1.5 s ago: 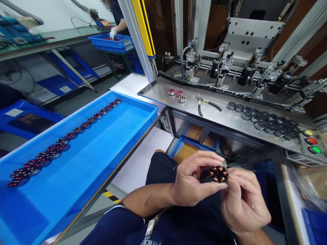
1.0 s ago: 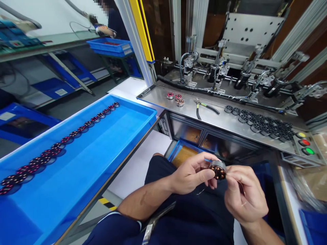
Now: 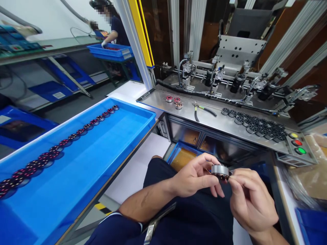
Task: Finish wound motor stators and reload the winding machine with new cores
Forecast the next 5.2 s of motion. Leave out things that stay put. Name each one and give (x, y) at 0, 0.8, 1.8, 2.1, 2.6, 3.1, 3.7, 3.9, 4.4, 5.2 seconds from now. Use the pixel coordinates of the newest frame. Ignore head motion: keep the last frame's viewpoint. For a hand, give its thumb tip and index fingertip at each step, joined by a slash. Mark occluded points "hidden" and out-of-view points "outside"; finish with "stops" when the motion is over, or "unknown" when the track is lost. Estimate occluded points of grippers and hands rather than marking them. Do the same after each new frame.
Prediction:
copper-wound stator: (220, 172) (219, 178) (219, 173) (221, 178) (224, 171) (225, 175) (225, 169) (225, 169) (222, 160) (221, 171)
left hand: (219, 181)/(218, 168) (214, 186)/(222, 175) (222, 191)/(218, 171) (210, 162)/(224, 174) (213, 157)/(227, 164) (214, 165)/(225, 159) (227, 187)/(223, 156) (227, 181)/(226, 164) (222, 175)/(219, 156) (228, 188)/(228, 165)
right hand: (231, 180)/(230, 180) (226, 170)/(223, 180) (232, 181)/(229, 180) (233, 176)/(230, 179) (241, 170)/(239, 176) (243, 171)/(242, 176) (242, 167)/(241, 173) (243, 167)/(242, 171) (226, 170)/(222, 181) (223, 183)/(230, 167)

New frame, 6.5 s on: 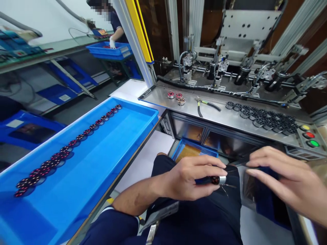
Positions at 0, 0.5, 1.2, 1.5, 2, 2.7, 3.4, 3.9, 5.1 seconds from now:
copper-wound stator: (219, 180) (186, 163) (167, 147) (178, 145) (195, 151) (195, 152) (195, 153) (197, 156) (200, 160)
green-handled cutting pliers: (203, 105) (203, 105) (205, 102) (215, 157) (213, 175) (212, 177) (213, 177) (214, 174) (225, 182)
left hand: (219, 188)/(231, 178) (191, 174)/(193, 156) (170, 146)/(172, 140) (182, 150)/(183, 138) (200, 161)/(199, 144) (201, 161)/(199, 146) (197, 159)/(199, 150) (199, 162)/(202, 153) (202, 167)/(204, 156)
right hand: (250, 182)/(249, 177) (213, 149)/(213, 148) (202, 104)/(206, 104) (210, 167)/(209, 151) (212, 190)/(210, 167) (212, 190)/(207, 170) (211, 187)/(207, 167) (213, 185)/(209, 167) (227, 200)/(219, 175)

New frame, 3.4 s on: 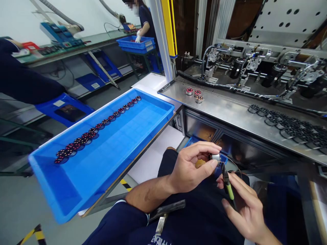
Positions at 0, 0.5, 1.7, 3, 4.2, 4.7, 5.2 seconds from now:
copper-wound stator: (215, 157) (216, 160) (219, 166) (214, 159) (174, 152) (99, 129) hidden
green-handled cutting pliers: (228, 185) (229, 182) (242, 193) (238, 181) (227, 106) hidden hidden
left hand: (217, 163)/(220, 155) (218, 168)/(223, 158) (220, 173)/(226, 163) (210, 164)/(219, 155) (170, 162)/(173, 140) (106, 125)/(102, 123) (119, 114)/(107, 104)
right hand: (225, 196)/(225, 174) (226, 193)/(226, 173) (243, 215)/(236, 185) (238, 203)/(230, 179) (223, 107)/(232, 104) unknown

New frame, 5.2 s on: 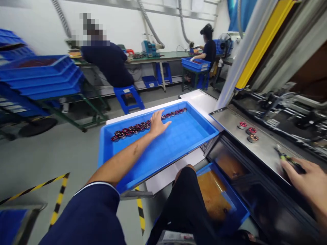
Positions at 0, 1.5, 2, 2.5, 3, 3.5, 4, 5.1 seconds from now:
red-wound stator: (243, 125) outside outside outside outside outside outside outside
left hand: (171, 123)/(166, 111) outside outside outside outside outside outside outside

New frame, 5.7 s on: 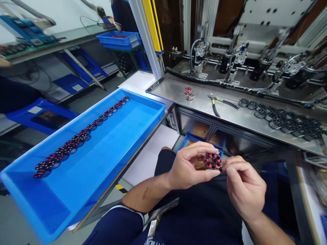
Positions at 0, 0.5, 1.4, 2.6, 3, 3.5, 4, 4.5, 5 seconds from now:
red-wound stator: (213, 161) (215, 164) (218, 167) (226, 164) (226, 164) (228, 166) (228, 171) stops
left hand: (221, 176)/(220, 154) (221, 177)/(222, 156) (226, 185)/(225, 162) (222, 176)/(226, 164) (213, 167)/(220, 161) (224, 176)/(226, 165) (231, 190)/(231, 162) (228, 190)/(231, 164) (223, 172)/(228, 173)
right hand: (227, 169)/(227, 173) (231, 170)/(229, 172) (225, 180)/(233, 165) (237, 169)/(236, 172) (239, 166)/(238, 171) (240, 175)/(240, 176) (231, 163)/(228, 171) (231, 162)/(229, 173) (238, 177)/(237, 177)

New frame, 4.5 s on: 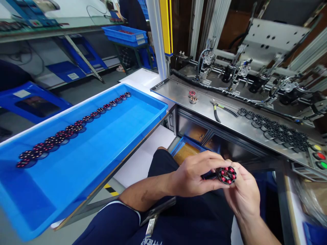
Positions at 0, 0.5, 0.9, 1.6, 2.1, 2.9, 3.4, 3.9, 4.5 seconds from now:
red-wound stator: (227, 175) (227, 174) (230, 174) (229, 179) (227, 177) (224, 174) (231, 166) (223, 153) (231, 163)
left hand: (229, 191)/(233, 167) (225, 173)/(228, 175) (233, 184)/(232, 168) (217, 173)/(223, 160) (215, 185)/(224, 156) (221, 159)/(240, 187) (231, 183)/(226, 157) (225, 168)/(216, 151) (226, 180)/(223, 145)
right hand: (231, 165)/(228, 176) (236, 180)/(237, 179) (238, 188)/(265, 171) (242, 179)/(241, 182) unknown

